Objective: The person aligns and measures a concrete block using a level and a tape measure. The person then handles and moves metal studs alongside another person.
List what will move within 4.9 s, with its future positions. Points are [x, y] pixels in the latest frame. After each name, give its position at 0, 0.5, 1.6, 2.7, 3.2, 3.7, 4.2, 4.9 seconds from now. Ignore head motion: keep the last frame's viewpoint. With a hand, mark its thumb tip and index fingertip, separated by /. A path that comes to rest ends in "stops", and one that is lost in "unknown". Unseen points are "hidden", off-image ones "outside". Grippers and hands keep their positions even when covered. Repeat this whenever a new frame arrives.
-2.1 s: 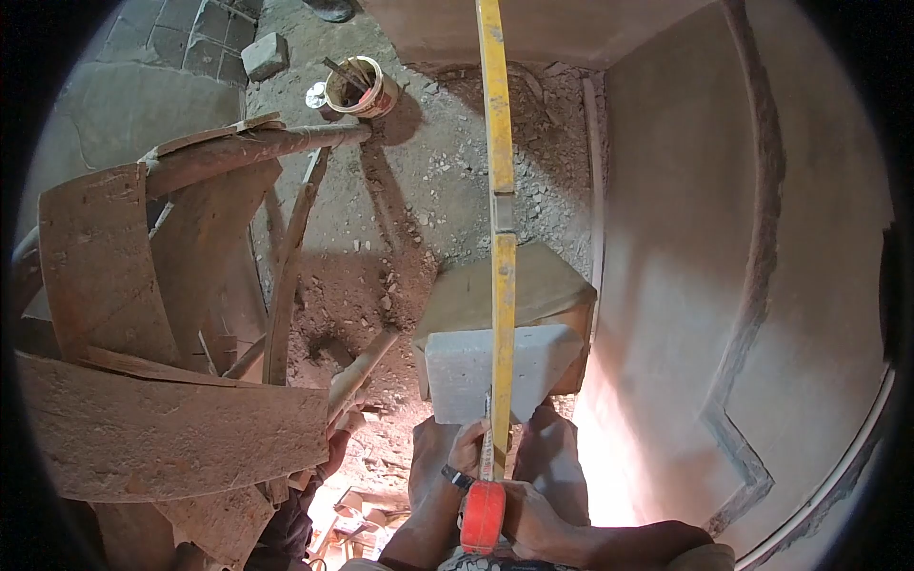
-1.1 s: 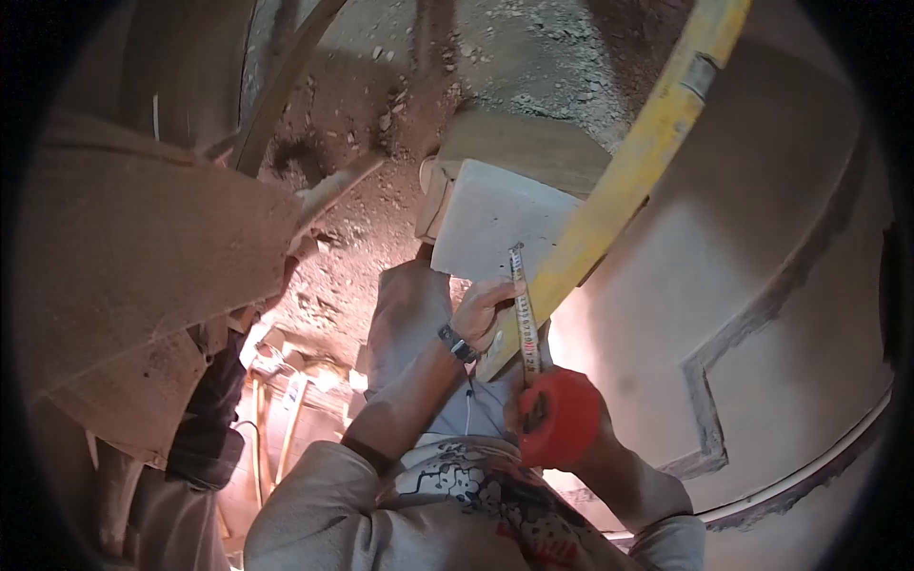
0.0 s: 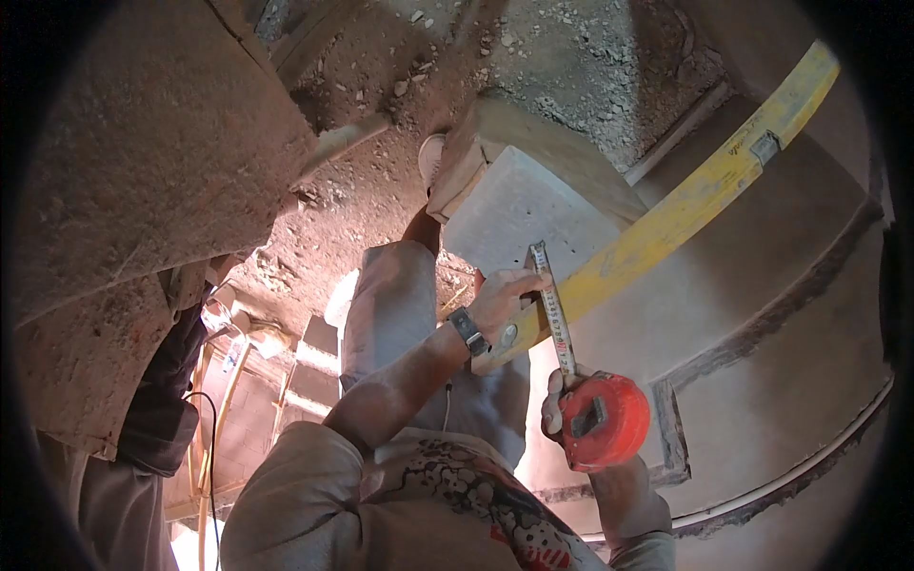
yellow spirit level: [757, 144] [752, 146] [704, 108] [732, 237] [732, 209] [740, 203] stops
red tape measure: [603, 421] [612, 482] [601, 268] [590, 285] stops
smooth concrete block with angled corner: [524, 217] [524, 217] [524, 217] [524, 217] [540, 232] [533, 228] [543, 231] [547, 234]
left hand: [538, 282]/[543, 287] [515, 252]/[556, 273] [579, 283]/[562, 259] [615, 350]/[609, 316] [595, 244]/[590, 203] [602, 233]/[587, 198] stops
right hand: [589, 387]/[552, 386] [594, 437]/[576, 445] [610, 265]/[617, 260] [686, 273]/[673, 269] [679, 241]/[675, 239] [688, 230]/[685, 231] [693, 226]/[689, 227] [694, 226]/[694, 223]

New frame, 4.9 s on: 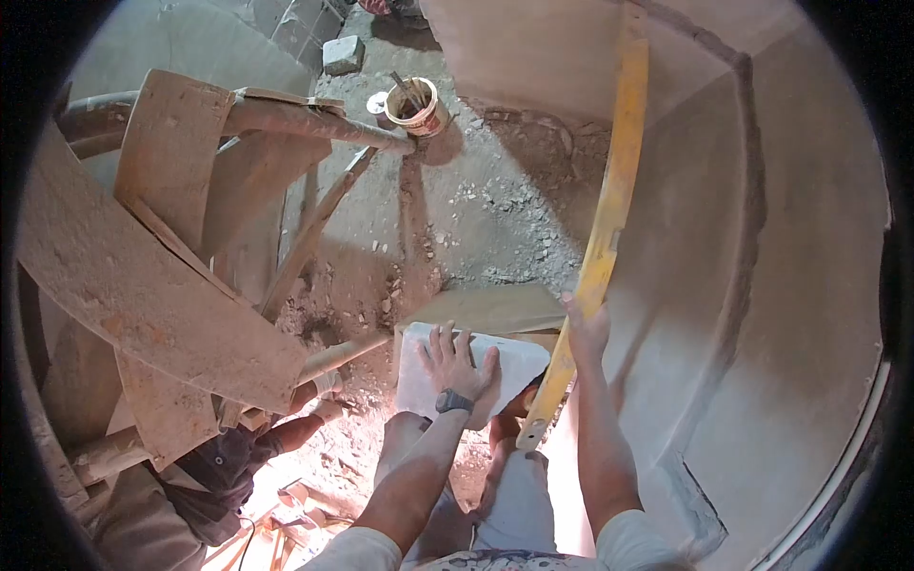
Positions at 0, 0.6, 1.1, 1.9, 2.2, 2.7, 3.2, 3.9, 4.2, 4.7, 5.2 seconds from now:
yellow spirit level: [608, 238] [624, 238] [628, 236] [627, 245] [619, 243] [610, 244] [607, 232] [613, 228] [603, 232] stops
left hand: [493, 353]/[468, 332] [412, 350]/[387, 327] [401, 331]/[403, 319] [423, 324]/[408, 306] [472, 341]/[452, 304] [495, 349]/[466, 303] [494, 350]/[464, 304] [493, 348]/[464, 305] [487, 364]/[452, 326] [496, 505]/[490, 481] [456, 547]/[487, 535]
right hand: [568, 296]/[586, 293] [566, 305]/[559, 303] [557, 310]/[556, 307] [591, 310]/[579, 307] [588, 326]/[588, 323] [570, 321]/[590, 330] [571, 329]/[599, 323] [548, 435]/[577, 428] [535, 468]/[569, 464] [483, 534]/[498, 530] [412, 543]/[410, 541]

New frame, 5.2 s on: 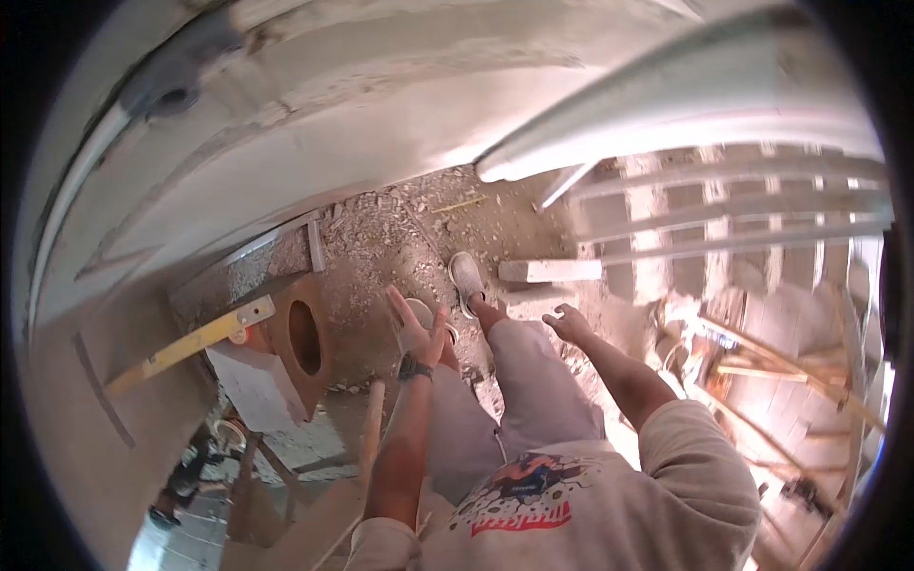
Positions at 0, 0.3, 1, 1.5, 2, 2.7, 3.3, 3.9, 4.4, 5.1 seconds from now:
yellow spirit level: [171, 353] [171, 353] [171, 353] [171, 353] [171, 353] [171, 353] [171, 353] [171, 353] [171, 353] [174, 328]
rough chipped concrete block: [540, 298] [540, 298] [540, 298] [541, 308] [540, 312] [352, 329] [267, 392] [266, 395] [254, 389] [258, 383]
left hand: [444, 312]/[389, 291] [428, 341]/[383, 313] [517, 311]/[507, 273] [510, 310]/[497, 286] [501, 315]/[481, 313] [362, 416]/[353, 399] [273, 452]/[277, 438] [256, 450]/[261, 437] [251, 441]/[257, 429] [255, 438]/[260, 428]
right hand: [543, 318]/[558, 310] [543, 327]/[554, 323] [551, 311]/[553, 329] [556, 303]/[556, 321] [572, 336]/[551, 331] [368, 302]/[369, 304] [259, 394]/[270, 378] [221, 372]/[225, 352] [205, 370]/[211, 353] [243, 325]/[230, 316]

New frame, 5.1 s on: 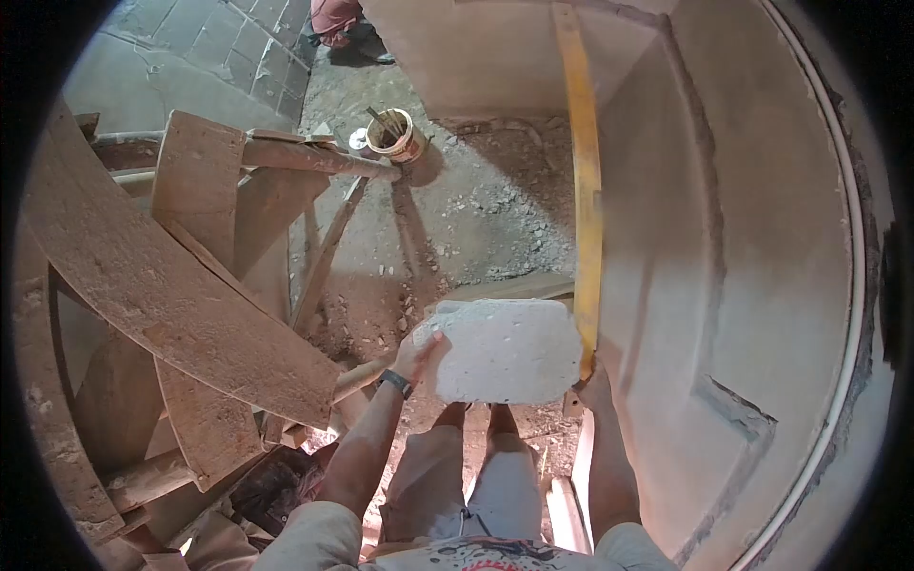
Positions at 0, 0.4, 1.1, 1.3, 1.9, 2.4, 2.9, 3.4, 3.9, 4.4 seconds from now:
yellow spirit level: [590, 204] [597, 196] [528, 196] [512, 184] [505, 183] [494, 184] [490, 183] [492, 183] [492, 187] [487, 195]
left hand: [438, 333]/[439, 320] [440, 335]/[443, 322] [463, 333]/[437, 297] [512, 342]/[493, 305] [506, 342]/[499, 308] [497, 343]/[495, 307] [493, 338]/[482, 301] [500, 328]/[474, 285] [503, 313]/[477, 277] [494, 319]/[467, 287]
right hand: [571, 377]/[584, 354] [578, 372]/[594, 359] [499, 408]/[526, 401] [485, 396]/[508, 387] [485, 399]/[501, 384] [483, 409]/[500, 387] [481, 406]/[496, 382] [482, 401]/[497, 378] [495, 362]/[507, 342] [521, 293]/[520, 283]

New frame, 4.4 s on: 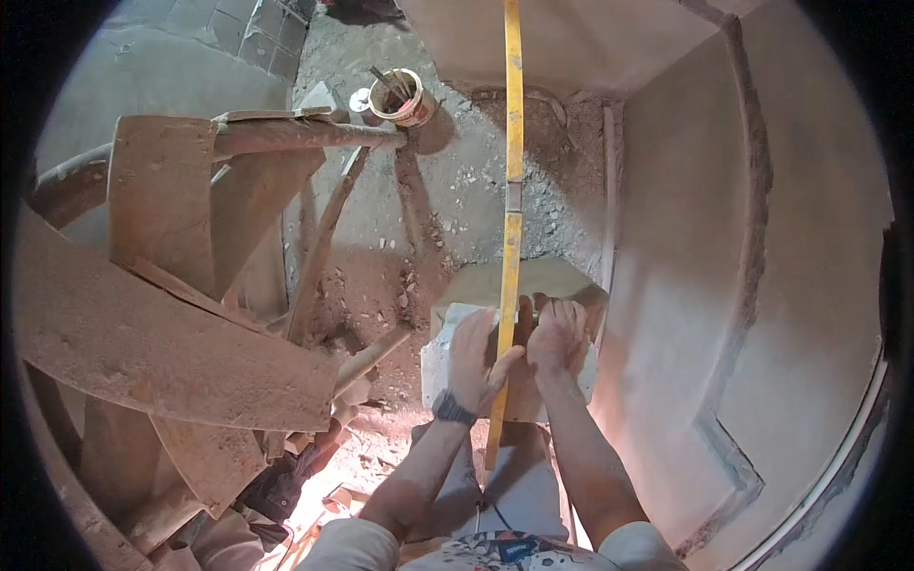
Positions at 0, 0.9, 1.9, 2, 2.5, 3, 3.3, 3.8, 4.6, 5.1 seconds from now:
yellow spirit level: [513, 197] [518, 208] [519, 213] stops
left hand: [512, 350]/[485, 313] [485, 415]/[508, 441] [486, 411]/[513, 424] [487, 411]/[512, 423] [487, 413]/[506, 420] [485, 409]/[511, 421] stops

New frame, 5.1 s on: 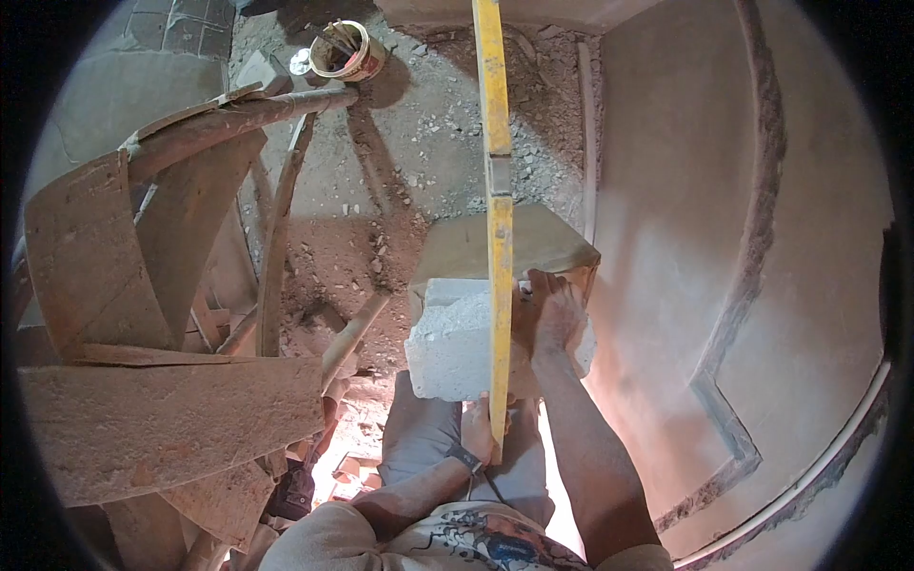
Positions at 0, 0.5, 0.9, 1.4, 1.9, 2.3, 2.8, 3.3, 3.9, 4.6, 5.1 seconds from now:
yellow spirit level: [498, 174] [487, 155] [594, 332] [593, 384] [594, 384] [583, 401] [570, 439] [577, 479] [609, 483] stops
left hand: [483, 393]/[512, 401] [528, 421]/[515, 414] [557, 466]/[550, 454] [600, 428]/[607, 404] [587, 376]/[581, 342] [581, 369]/[579, 340] [571, 390]/[580, 365] [501, 479]/[507, 452] [529, 470]/[535, 442] [571, 493]/[578, 471] [594, 518]/[608, 494]
right hand: [530, 291]/[532, 275] [523, 281]/[530, 276] [577, 427]/[601, 394] [585, 433]/[593, 419] [582, 427]/[594, 418] [570, 441]/[582, 432] [561, 467]/[579, 458] [575, 479]/[574, 476] [593, 471]/[603, 461] [558, 488]/[556, 493] [575, 495]/[574, 490]

